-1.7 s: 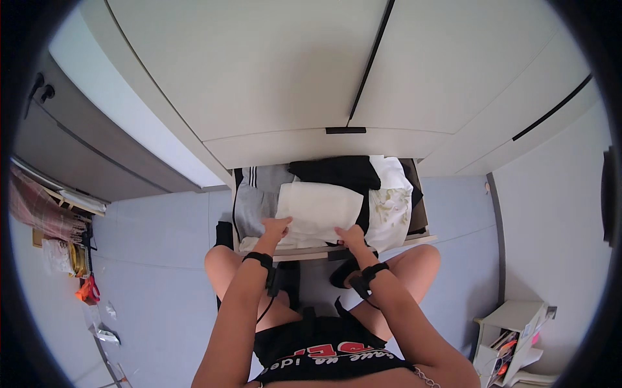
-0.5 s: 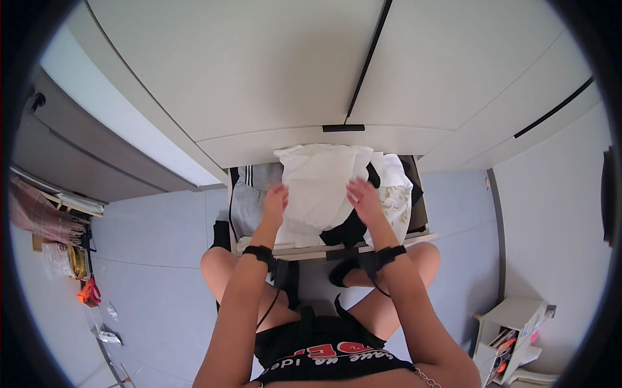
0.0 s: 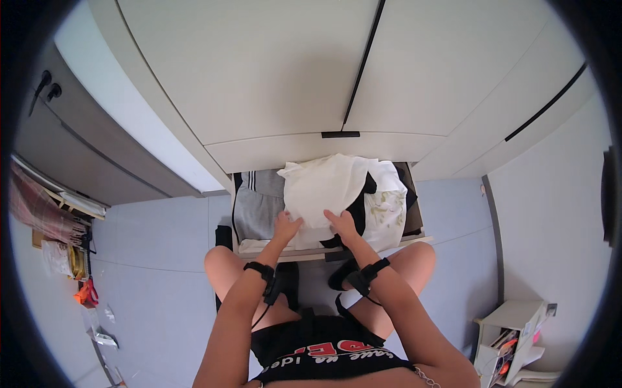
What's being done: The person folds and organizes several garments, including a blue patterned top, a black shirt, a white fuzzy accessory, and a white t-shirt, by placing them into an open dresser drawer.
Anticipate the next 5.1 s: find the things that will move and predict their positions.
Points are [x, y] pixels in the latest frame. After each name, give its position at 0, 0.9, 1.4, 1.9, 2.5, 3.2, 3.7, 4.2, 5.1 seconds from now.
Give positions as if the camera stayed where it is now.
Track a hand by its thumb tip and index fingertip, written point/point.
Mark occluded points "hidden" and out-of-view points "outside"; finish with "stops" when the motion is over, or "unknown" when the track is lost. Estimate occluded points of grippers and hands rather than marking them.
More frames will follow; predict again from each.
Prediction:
white shorts: [323, 191] [296, 226] [296, 193] [305, 207] [309, 215] [312, 222] [320, 235] [315, 235] [315, 235]
left hand: [306, 219]/[291, 211] [229, 223]/[240, 198] [241, 170]/[235, 172] [269, 250]/[271, 245] [278, 250]/[279, 244] [277, 253]/[277, 245] [282, 255]/[282, 245] [290, 268]/[294, 252] [280, 250]/[286, 242]
right hand: [326, 214]/[330, 215] [375, 191]/[361, 182] [350, 157]/[358, 147] [361, 234]/[356, 232] [349, 238]/[352, 235] [353, 244]/[353, 240] [353, 243]/[351, 242] [340, 263]/[339, 251] [352, 241]/[346, 231]

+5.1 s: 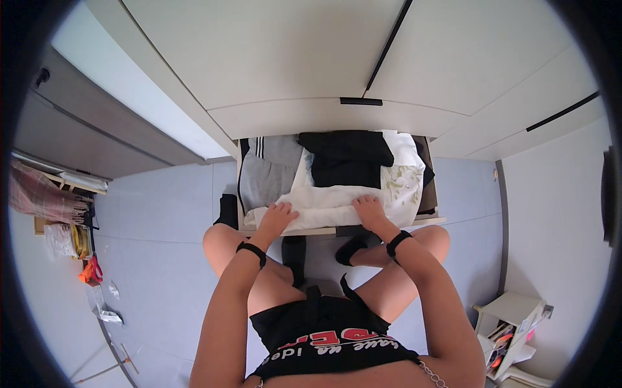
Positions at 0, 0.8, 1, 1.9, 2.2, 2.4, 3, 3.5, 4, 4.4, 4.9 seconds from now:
white shorts: [323, 208] [316, 212] [311, 211] [292, 213] [293, 214] [298, 213] [285, 213] [256, 213] [294, 209] [291, 179] [294, 216]
left hand: [285, 223]/[292, 214] [284, 219]/[285, 211] [273, 213]/[266, 206] [253, 207]/[255, 205] [260, 212]/[257, 207] [262, 212]/[256, 208] [252, 211]/[250, 212] [223, 208]/[223, 207] [259, 207]/[255, 201] [249, 186]/[243, 184] [256, 223]/[252, 214]
right hand: [362, 215]/[356, 204] [346, 226]/[347, 215] [348, 207]/[352, 199] [324, 212]/[325, 210] [324, 210]/[325, 208] [328, 217]/[331, 215] [311, 217]/[321, 210] [287, 215]/[292, 208] [332, 204]/[331, 195] [339, 189]/[339, 181] [332, 220]/[330, 215]

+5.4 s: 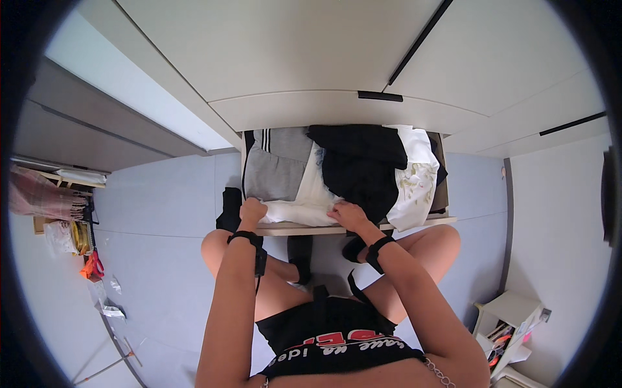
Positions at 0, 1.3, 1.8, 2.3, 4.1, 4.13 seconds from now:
white shorts: [296, 213] [285, 213] [291, 214] [289, 212] [272, 213] [271, 213]
cream folded garment: [313, 182] [311, 175] [326, 171] [350, 176] [315, 184] [315, 184]
left hand: [260, 209]/[251, 204] [321, 222]/[321, 205] [322, 231]/[324, 219] [331, 210]/[325, 199] [291, 206]/[290, 208] [291, 205]/[290, 207]
right hand: [329, 214]/[335, 213] [326, 199]/[318, 193] [335, 199]/[331, 196] [360, 183]/[363, 182] [310, 223]/[319, 220] [310, 221]/[319, 218]

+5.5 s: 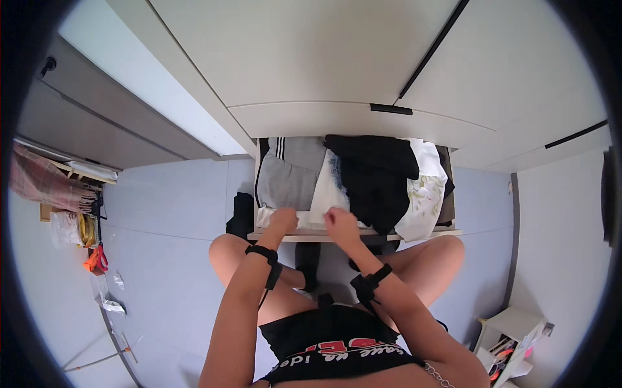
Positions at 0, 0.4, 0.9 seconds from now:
left hand: [297, 222]/[289, 223] [293, 223]/[289, 221] [271, 225]/[264, 218]
right hand: [319, 232]/[323, 227] [326, 231]/[321, 222] [333, 213]/[334, 213]

